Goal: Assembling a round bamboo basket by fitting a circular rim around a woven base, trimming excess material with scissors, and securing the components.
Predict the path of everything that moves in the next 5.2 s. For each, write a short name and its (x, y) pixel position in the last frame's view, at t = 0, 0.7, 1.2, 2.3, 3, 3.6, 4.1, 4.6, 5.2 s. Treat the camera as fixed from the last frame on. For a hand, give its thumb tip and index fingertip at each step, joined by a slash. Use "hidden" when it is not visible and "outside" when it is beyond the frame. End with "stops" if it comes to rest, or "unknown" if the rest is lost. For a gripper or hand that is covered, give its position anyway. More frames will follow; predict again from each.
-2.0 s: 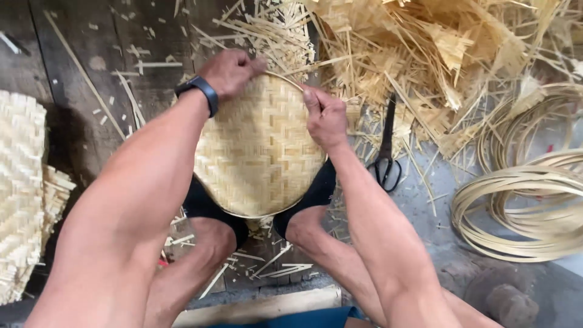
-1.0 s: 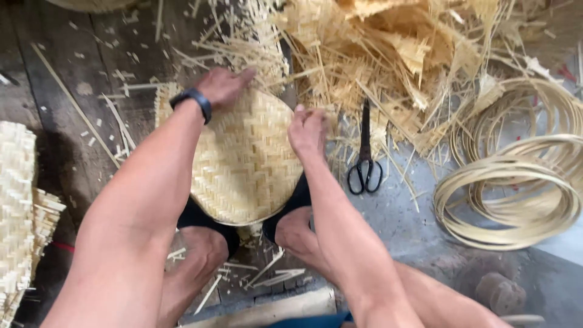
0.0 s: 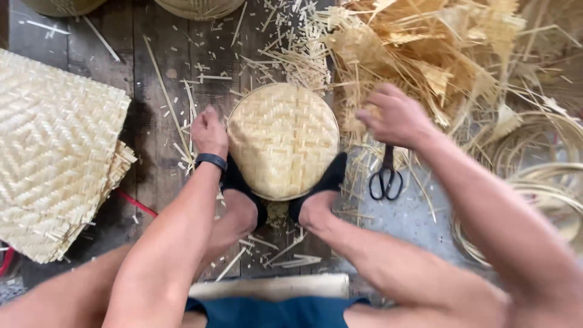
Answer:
round woven bamboo basket: (282, 141) (282, 141) (294, 107) (282, 139) (283, 136) (289, 141) (286, 140) stops
black scissors: (387, 169) (387, 169) (387, 169) (380, 164) (347, 140) (351, 137) (352, 133) (351, 134) (344, 128)
left hand: (210, 107)/(214, 114) (171, 97)/(173, 74) (198, 100)/(220, 103) (319, 146)/(293, 106) (314, 156)/(306, 115) (310, 170)/(320, 130) (293, 177)/(318, 145) (322, 163)/(295, 128) (308, 181)/(302, 137)
right hand: (357, 115)/(364, 102) (350, 162)/(354, 156) (384, 121)/(359, 121) (370, 189)/(389, 179) (357, 154)/(367, 151) (367, 147)/(377, 147) (367, 146)/(377, 140) (365, 147)/(376, 142) (353, 141)/(372, 129)

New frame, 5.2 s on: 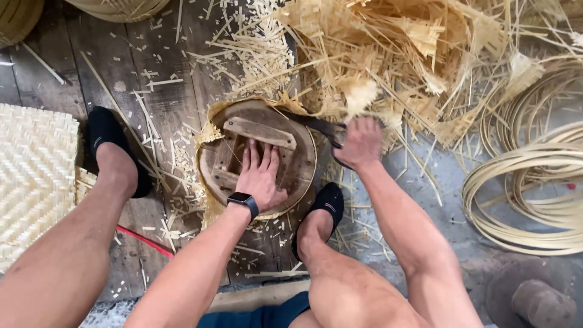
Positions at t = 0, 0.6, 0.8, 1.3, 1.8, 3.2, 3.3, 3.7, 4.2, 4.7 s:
black scissors: (323, 128) (303, 119) (321, 128) (323, 132) (322, 140) (316, 124) (326, 129) (316, 123) (319, 125) (323, 125)
left hand: (284, 194)/(272, 147) (268, 206)/(274, 157) (274, 186)/(257, 138) (293, 178)/(266, 133) (294, 180)/(267, 133) (257, 198)/(283, 165) (282, 194)/(276, 150) (302, 179)/(269, 139) (293, 194)/(278, 146) (276, 207)/(282, 156)
right hand: (334, 141)/(353, 126) (325, 138)/(342, 129) (352, 144)/(361, 134) (341, 145)/(346, 133) (331, 162)/(348, 153) (342, 135)/(351, 133) (352, 140)/(361, 140) (340, 137)/(349, 125) (345, 136)/(352, 130) (338, 133)/(353, 131)

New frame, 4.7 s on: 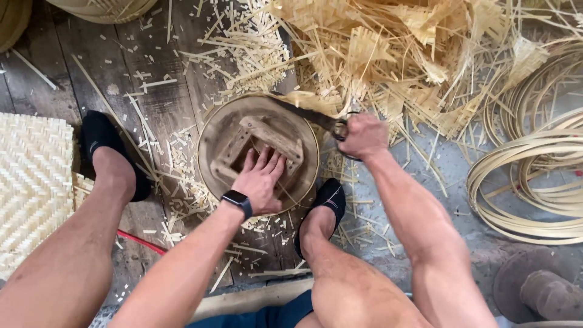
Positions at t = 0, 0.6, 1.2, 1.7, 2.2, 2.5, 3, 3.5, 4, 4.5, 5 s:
round woven bamboo basket: (259, 153) (261, 154) (266, 158) (273, 161) (270, 163) (271, 163) (275, 160) (273, 155) (271, 157) (275, 153) (274, 141)
round wooden mold: (259, 153) (261, 154) (266, 158) (273, 161) (270, 163) (271, 163) (277, 162) (275, 158) (271, 158) (275, 155) (274, 142)
black scissors: (323, 120) (340, 125) (334, 119) (452, 100) (399, 101) (386, 118) (384, 156) stops
pile of bamboo offcuts: (392, 46) (392, 46) (392, 46) (403, 52) (407, 49) (432, 57) stops
left hand: (279, 205)/(282, 154) (253, 202)/(280, 168) (250, 205)/(282, 177) (263, 208)/(292, 180) (266, 210)/(287, 182) (277, 189)/(283, 179) (321, 110)/(311, 113) (322, 119)/(310, 111) (228, 124)/(222, 121) (220, 181)/(220, 179) (245, 191)/(242, 192)
right hand: (340, 128)/(355, 125) (361, 142)/(366, 136) (362, 132)/(370, 132) (440, 132)/(439, 140) (401, 122)/(426, 126) (381, 137)/(394, 152) (331, 162)/(334, 158) (325, 158)/(327, 158) (323, 174)/(324, 172) (325, 176)/(327, 170) (322, 177)/(322, 175)

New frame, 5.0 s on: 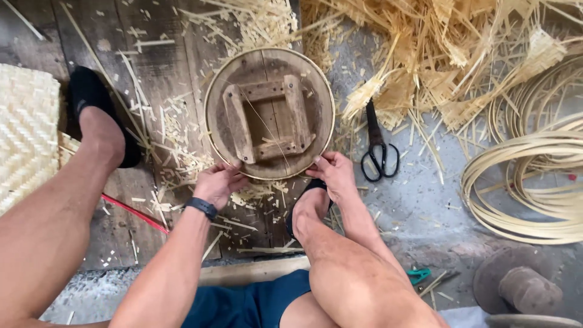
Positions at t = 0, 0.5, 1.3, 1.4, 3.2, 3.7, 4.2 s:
round woven bamboo basket: (270, 114) (271, 116) (219, 77) (162, 48) outside outside outside
round wooden mold: (270, 116) (271, 116) (366, 146) (365, 142) (278, 121) (287, 132) (283, 130)
left hand: (236, 164)/(232, 166) (227, 146)/(220, 148) (133, 94)/(157, 115) (49, 61)/(91, 109) outside unknown
right hand: (316, 156)/(317, 155) (322, 143)/(340, 129) (360, 131)/(334, 121) (351, 133)/(325, 123) (324, 170)/(325, 168) (331, 177)/(333, 174) (330, 156)/(325, 170)

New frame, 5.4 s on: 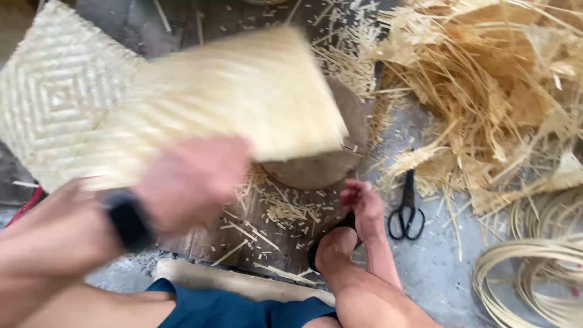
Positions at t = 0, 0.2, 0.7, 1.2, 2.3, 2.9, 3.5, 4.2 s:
square woven bamboo mat: (223, 105) (315, 147) (316, 142) (349, 144) (299, 140) (313, 143) stops
thin bamboo rim hoop: hidden hidden hidden hidden outside outside (346, 131) (316, 132)
left hand: (242, 177)/(250, 154) (290, 219)/(303, 200) (260, 134)/(250, 133) (320, 183)/(320, 180) (247, 141)/(236, 130) (281, 122)/(268, 112) (257, 90)/(272, 95) (257, 113)/(256, 105)
right hand: (367, 186)/(348, 185) (381, 171)/(362, 166) (358, 169)/(384, 160) (311, 178)/(321, 149) (501, 290)/(527, 305) (564, 307)/(576, 300) (467, 143)/(506, 101) (377, 157)/(383, 139)

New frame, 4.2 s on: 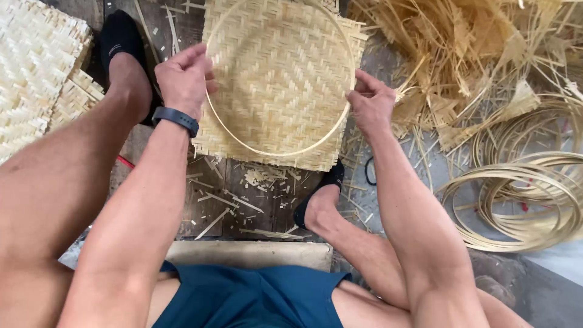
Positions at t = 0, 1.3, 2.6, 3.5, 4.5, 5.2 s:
square woven bamboo mat: (276, 82) (276, 82) (286, 82) (268, 84) (266, 88) (278, 110)
thin bamboo rim hoop: (279, 73) (279, 90) (276, 91) (263, 89) (266, 89) (281, 110)
left hand: (206, 55)/(203, 45) (215, 81)/(210, 77) (300, 12)/(296, 8) (301, 7)/(285, 16) outside/(275, 13) (240, 30)/(228, 53)
right hand: (347, 94)/(352, 73) (342, 105)/(345, 99) (249, 138)/(256, 112) (313, 16)/(310, 27) outside/(317, 1) (262, 25)/(278, 31)

